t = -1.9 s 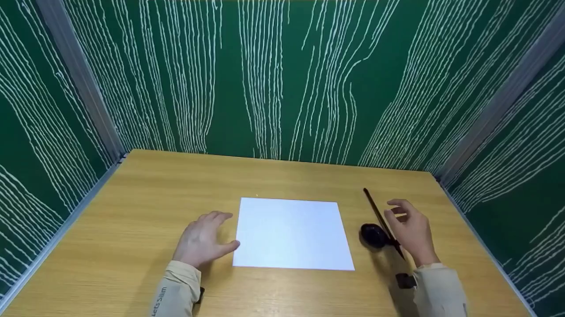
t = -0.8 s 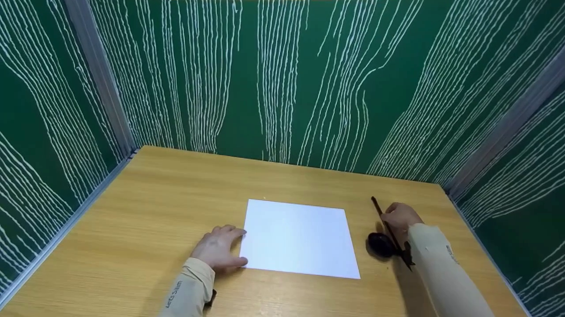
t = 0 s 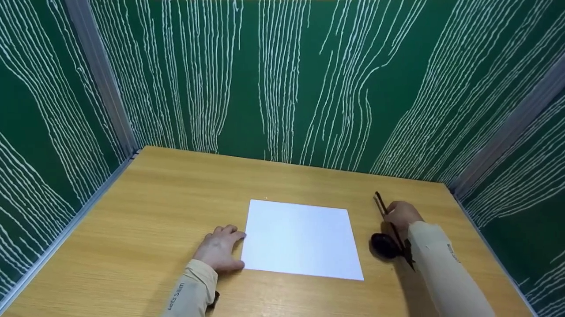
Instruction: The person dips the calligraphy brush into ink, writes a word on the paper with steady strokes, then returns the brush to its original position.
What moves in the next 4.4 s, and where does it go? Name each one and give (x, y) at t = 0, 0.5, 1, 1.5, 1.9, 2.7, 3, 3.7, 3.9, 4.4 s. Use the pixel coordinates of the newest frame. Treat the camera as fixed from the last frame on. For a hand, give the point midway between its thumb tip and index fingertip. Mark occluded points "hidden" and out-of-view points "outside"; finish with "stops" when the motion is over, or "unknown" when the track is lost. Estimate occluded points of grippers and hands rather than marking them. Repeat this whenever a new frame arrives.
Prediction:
dark calligraphy brush: (394, 229) (407, 213) (415, 204) (413, 208) (418, 212) (427, 212) (428, 212) (435, 213) stops
right hand: (397, 215) (413, 193) (426, 196) (424, 201) (429, 205) (440, 204) (441, 204) (450, 205) stops

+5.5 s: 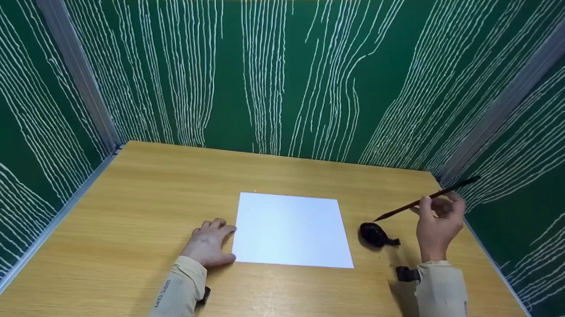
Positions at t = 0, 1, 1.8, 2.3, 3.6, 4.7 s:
dark calligraphy brush: (426, 199) (362, 181) (314, 178) (293, 179) (266, 182) (265, 183)
right hand: (442, 191) (376, 174) (327, 170) (304, 172) (277, 178) (274, 177)

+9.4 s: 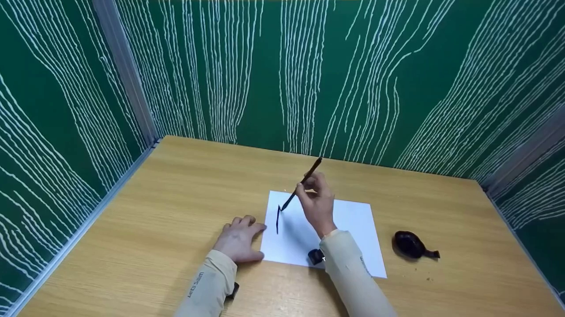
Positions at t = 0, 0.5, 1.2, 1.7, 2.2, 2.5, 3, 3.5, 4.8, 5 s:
right hand: (312, 178) (314, 179) (315, 181) (314, 182) (318, 181) (318, 180) (318, 177) (319, 177) stops

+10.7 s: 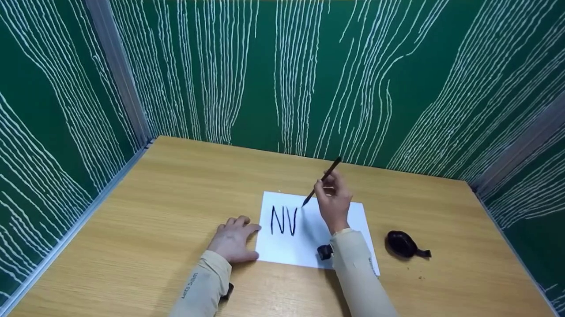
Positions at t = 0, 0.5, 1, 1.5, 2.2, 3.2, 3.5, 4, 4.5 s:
dark calligraphy brush: (321, 181) (320, 183) (321, 186) (321, 190) (320, 195) (331, 182) (330, 183) (329, 184) (330, 188)

